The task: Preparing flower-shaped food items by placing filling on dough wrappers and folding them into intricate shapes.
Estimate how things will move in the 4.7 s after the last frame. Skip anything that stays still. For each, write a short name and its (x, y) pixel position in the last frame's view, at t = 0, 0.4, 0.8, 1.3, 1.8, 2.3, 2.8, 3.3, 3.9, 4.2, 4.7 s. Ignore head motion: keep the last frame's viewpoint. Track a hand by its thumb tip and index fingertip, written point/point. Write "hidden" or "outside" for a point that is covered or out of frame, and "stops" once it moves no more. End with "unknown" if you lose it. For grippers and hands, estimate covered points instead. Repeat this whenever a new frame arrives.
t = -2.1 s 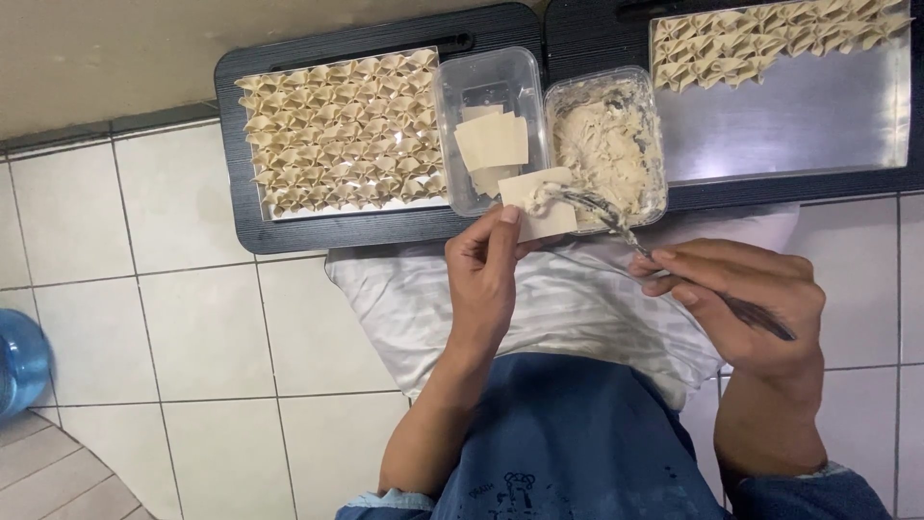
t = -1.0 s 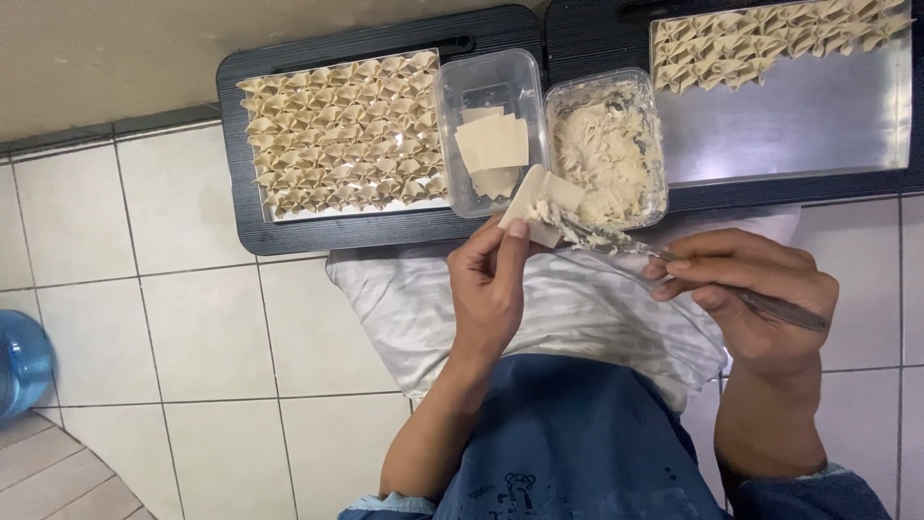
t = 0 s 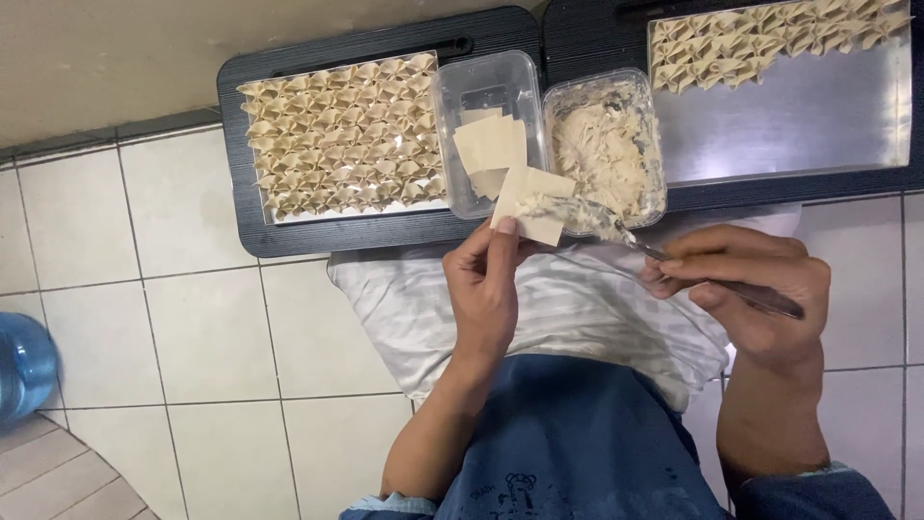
metal fork: (664, 259) (667, 256) (674, 263) (684, 264) (676, 263) (668, 256) (673, 243) (681, 257) (675, 267) (676, 266) (660, 267)
left hand: (507, 224)/(538, 225) (509, 229)/(535, 225) (510, 226)/(538, 227) (521, 236)/(543, 208) (510, 228)/(536, 248) (505, 222)/(546, 231) (499, 226)/(547, 218) (513, 234)/(538, 251) (506, 234)/(537, 228) (508, 227)/(540, 230) (495, 219)/(526, 240)
right hand: (685, 291)/(673, 272) (689, 288)/(681, 261) (688, 290)/(680, 268) (692, 295)/(686, 274) (696, 288)/(689, 274) (716, 283)/(698, 264) (718, 262)/(695, 252) (708, 276)/(696, 264) (691, 292)/(681, 267) (692, 291)/(682, 266) (713, 302)/(703, 290)

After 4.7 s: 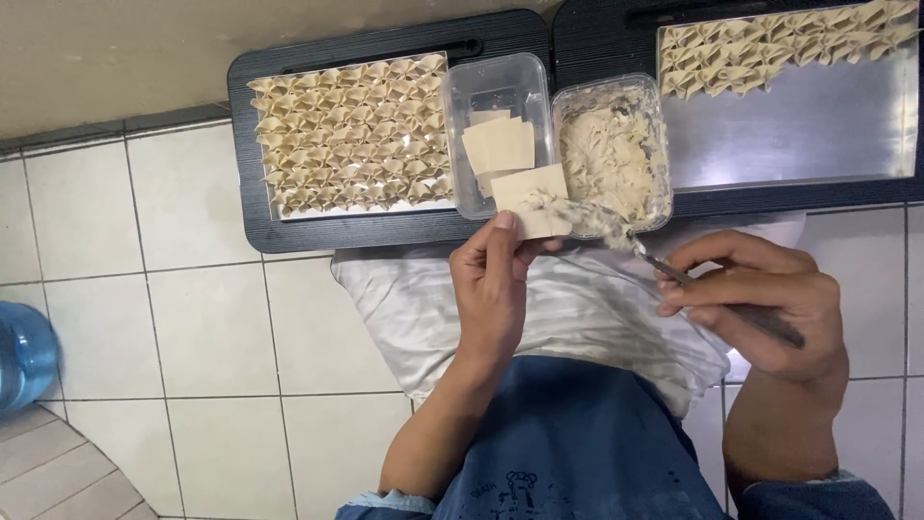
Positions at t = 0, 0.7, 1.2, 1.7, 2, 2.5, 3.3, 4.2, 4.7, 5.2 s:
square dough wrapper: (531, 204) (520, 191) (518, 189) (517, 187) (518, 196) (523, 210) (564, 245) (567, 223) stops
metal fork: (667, 270) (664, 264) (661, 261) (684, 242) (704, 204) (656, 207) hidden (643, 229) stops
left hand: (505, 217)/(536, 239) (501, 207)/(520, 234) (496, 199)/(520, 221) (493, 202)/(525, 207) (491, 207)/(519, 207) (490, 208)/(515, 192) (535, 229)/(563, 231) (578, 251)/(570, 215) (580, 243)/(573, 219) (581, 241)/(577, 226)
right hand: (720, 305)/(710, 293) (800, 297)/(787, 278) (695, 306)/(679, 283) (734, 294)/(711, 260) (715, 232)/(705, 213) (650, 244)/(650, 201) (591, 272)/(596, 260) (582, 227)/(594, 232) (583, 217)/(593, 223) (584, 216)/(596, 222)

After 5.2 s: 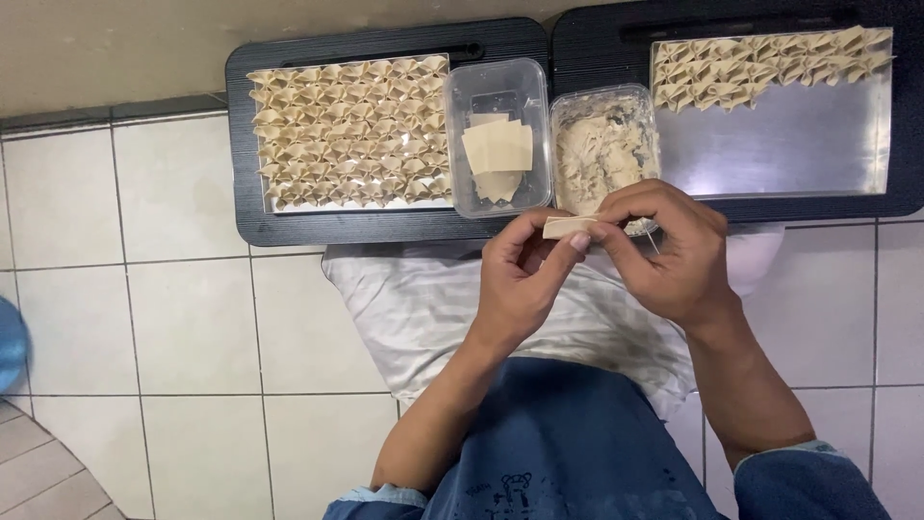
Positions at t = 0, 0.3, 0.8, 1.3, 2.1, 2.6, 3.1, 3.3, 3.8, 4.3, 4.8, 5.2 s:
square dough wrapper: (573, 227) (574, 228) (583, 225) (583, 228) (594, 213) (590, 212) (583, 228) (585, 235) (579, 238) (572, 227) (565, 223) (559, 220)
left hand: (586, 240)/(583, 226) (589, 237)/(584, 224) (592, 238)/(588, 228) (566, 242)/(571, 215) (586, 225)/(577, 223) (583, 237)/(583, 225) (585, 252)/(581, 238) (588, 260)/(581, 245) (585, 258)/(579, 246) (565, 244)/(563, 235) (550, 233)/(553, 225) (546, 230)/(548, 223)
right hand: (591, 215)/(603, 221) (591, 212)/(604, 216) (593, 213)/(604, 194) (600, 214)/(606, 196) (602, 209)/(613, 186) (594, 215)/(605, 192) (591, 225)/(603, 207) (595, 231)/(609, 216) (593, 229)/(605, 220) (586, 229)/(600, 213) (584, 234)/(598, 234) (575, 231)/(587, 232)

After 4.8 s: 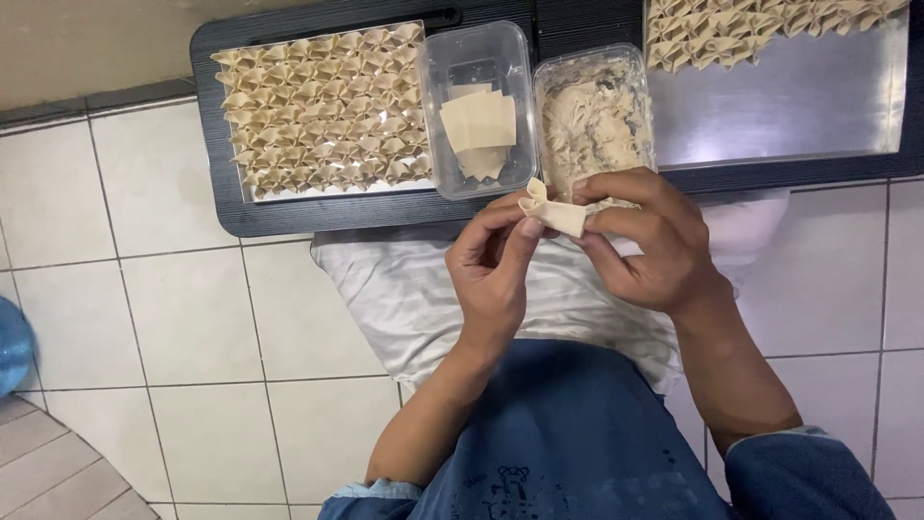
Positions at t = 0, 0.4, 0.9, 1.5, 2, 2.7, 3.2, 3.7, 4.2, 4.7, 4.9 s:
square dough wrapper: (552, 211) (545, 208) (544, 210) (547, 217) (547, 219) (560, 241) (557, 259) stops
left hand: (536, 222)/(540, 213) (532, 219)/(534, 211) (534, 222)/(538, 212) (538, 233)/(542, 225) (540, 234)/(543, 226) (554, 252)/(549, 242) (552, 266)/(547, 255) (556, 267)/(548, 255) (554, 265)/(548, 255) stops
right hand: (573, 223)/(587, 222) (562, 220)/(574, 221) (559, 215)/(559, 221) (566, 218)/(563, 226) (565, 222)/(559, 233) (561, 236)/(579, 215) (563, 245)/(570, 235) (564, 251)/(580, 225) (571, 246)/(594, 219) stops

